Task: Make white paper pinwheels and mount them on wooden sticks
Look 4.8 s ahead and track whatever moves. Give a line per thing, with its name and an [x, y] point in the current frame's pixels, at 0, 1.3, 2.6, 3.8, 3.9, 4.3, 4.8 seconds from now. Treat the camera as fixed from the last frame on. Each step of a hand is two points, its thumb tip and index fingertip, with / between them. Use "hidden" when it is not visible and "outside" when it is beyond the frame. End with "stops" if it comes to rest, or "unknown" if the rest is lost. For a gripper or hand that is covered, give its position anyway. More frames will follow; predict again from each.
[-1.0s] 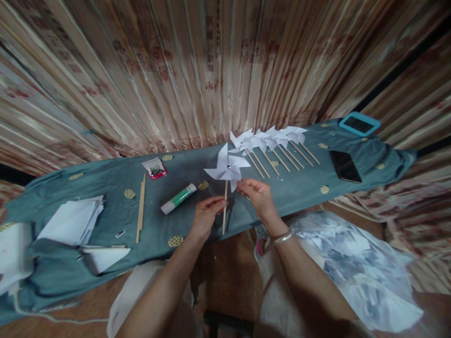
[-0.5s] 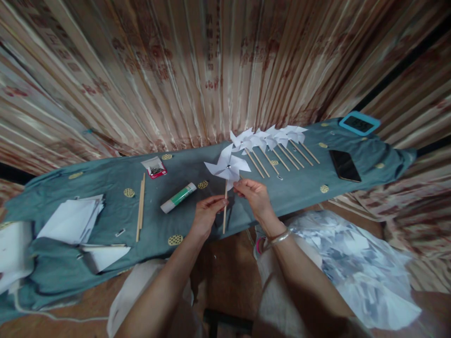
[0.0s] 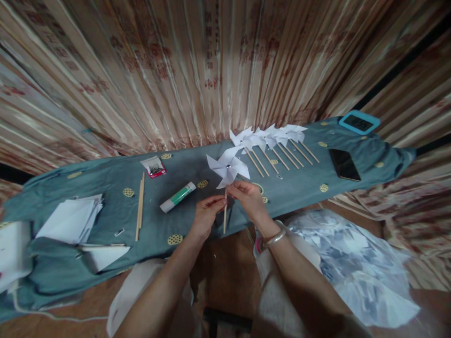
right hand: [224, 186]/[228, 192] [240, 177]/[243, 182] [221, 186]/[228, 192] [248, 172]/[250, 176] [247, 173]/[250, 176] [243, 178]/[246, 181] [232, 183]/[237, 192]

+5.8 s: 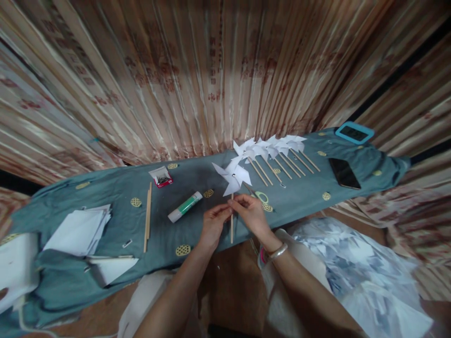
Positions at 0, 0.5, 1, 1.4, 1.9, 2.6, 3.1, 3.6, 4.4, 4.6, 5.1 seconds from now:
white paper pinwheel on a wooden stick: [233, 178] [253, 145] [240, 154] stops
white paper square: [75, 233] [75, 233] [75, 233] [75, 233] [75, 233] [75, 233] [75, 233] [84, 227] [80, 235] [69, 227] [231, 215]
left hand: [236, 208]/[234, 207] [231, 207]/[229, 206] [226, 207]/[225, 205] [224, 211]/[223, 210] [216, 300]/[231, 296] [74, 245]/[80, 247] [96, 230]/[90, 223] [92, 230]/[90, 225] [73, 232]/[81, 233] [55, 225]/[69, 221] [219, 207]/[218, 208]
right hand: [227, 199]/[231, 206] [258, 167]/[261, 171] [244, 166]/[248, 166] [239, 172]/[241, 172] [215, 204]/[212, 200] [214, 204]/[211, 201] [214, 204]/[211, 201] [215, 204]/[211, 201] [215, 204]/[211, 202] [215, 204]/[212, 201] [252, 204]/[248, 193]

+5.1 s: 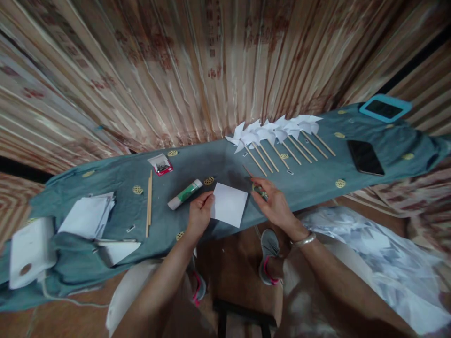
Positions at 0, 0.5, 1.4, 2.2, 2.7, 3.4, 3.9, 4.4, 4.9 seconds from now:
white paper square: [228, 204] [218, 196] [215, 196] [212, 197] [212, 197] [215, 196] [219, 201] [215, 205] [225, 204]
left hand: [217, 195]/[217, 196] [213, 200]/[205, 189] [214, 212]/[216, 209] [221, 226]/[224, 212] [222, 226]/[224, 210] [223, 225]/[223, 211] [205, 233]/[206, 218] [215, 211]/[209, 194] [215, 208]/[224, 210]
right hand: [253, 192]/[250, 181] [235, 208]/[231, 205] [227, 206]/[226, 206] [225, 198]/[226, 199] [225, 197]/[226, 199] [222, 205]/[225, 192] [245, 201]/[237, 192] [224, 205]/[225, 202] [235, 205]/[231, 211]

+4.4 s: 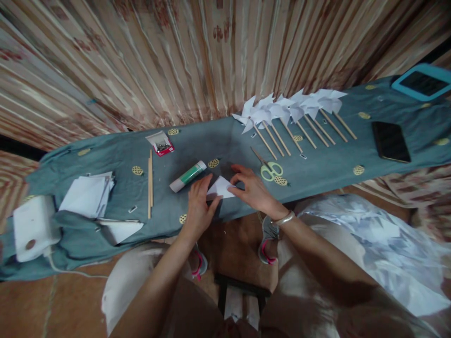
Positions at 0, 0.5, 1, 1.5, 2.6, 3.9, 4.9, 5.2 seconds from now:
white paper square: [221, 188] [232, 188] [233, 192] [229, 191] [226, 191] stops
left hand: [219, 194]/[213, 176] [219, 191]/[229, 193] [224, 203]/[230, 200] [221, 205]/[226, 202] [218, 204]/[222, 203] [217, 197]/[221, 191] [219, 197]/[220, 190] [220, 198]/[221, 191]
right hand: [229, 188]/[230, 185] [241, 189]/[236, 194] [249, 200]/[240, 197] [245, 197]/[243, 200] [240, 194]/[237, 196] [240, 188]/[241, 181] stops

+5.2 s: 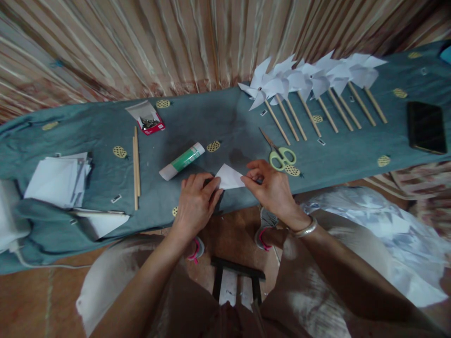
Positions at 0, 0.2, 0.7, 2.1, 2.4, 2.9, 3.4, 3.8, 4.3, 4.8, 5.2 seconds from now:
white paper square: [228, 177] [228, 177] [226, 176] [226, 180] [225, 181] [228, 178] [227, 180] [228, 180] [224, 168] [237, 173] [232, 162]
left hand: [220, 188]/[220, 180] [221, 189]/[221, 180] [221, 190]/[220, 180] [212, 187]/[207, 179] [194, 193]/[193, 187] [222, 187]/[209, 170] [205, 189]/[200, 174] [199, 189]/[201, 179] [214, 174]/[215, 181] [231, 180]/[220, 191] [219, 167]/[212, 179]
right hand: [243, 177]/[246, 169] [244, 177]/[245, 168] [239, 194]/[225, 186] [246, 199]/[234, 187] [249, 200]/[234, 189] [234, 187]/[238, 165] [253, 181]/[251, 161] [241, 185]/[241, 170] [244, 177]/[235, 178] [261, 176]/[249, 173] [281, 161]/[273, 153]

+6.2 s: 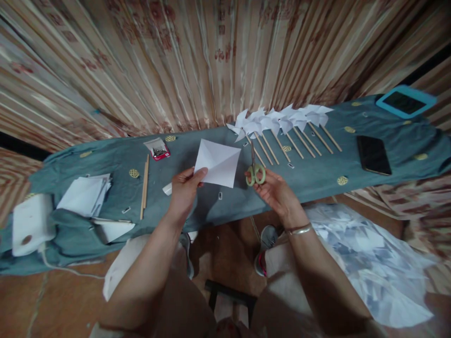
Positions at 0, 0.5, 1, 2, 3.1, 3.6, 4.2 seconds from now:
white paper square: [217, 163] [229, 182] [217, 174] [201, 167] [202, 166] [206, 169] [207, 169]
scissors with light green handles: [254, 170] [254, 170] [254, 172] [234, 207] stops
left hand: [209, 169]/[205, 175] [218, 185]/[213, 194] [213, 178]/[211, 180] [194, 170]/[193, 174] [195, 171]/[194, 174] [200, 173]/[198, 178] [201, 173]/[199, 178]
right hand: [254, 175]/[254, 171] [246, 176]/[251, 168] [242, 181]/[250, 170] [234, 218]/[224, 207] [230, 218]/[224, 206] stops

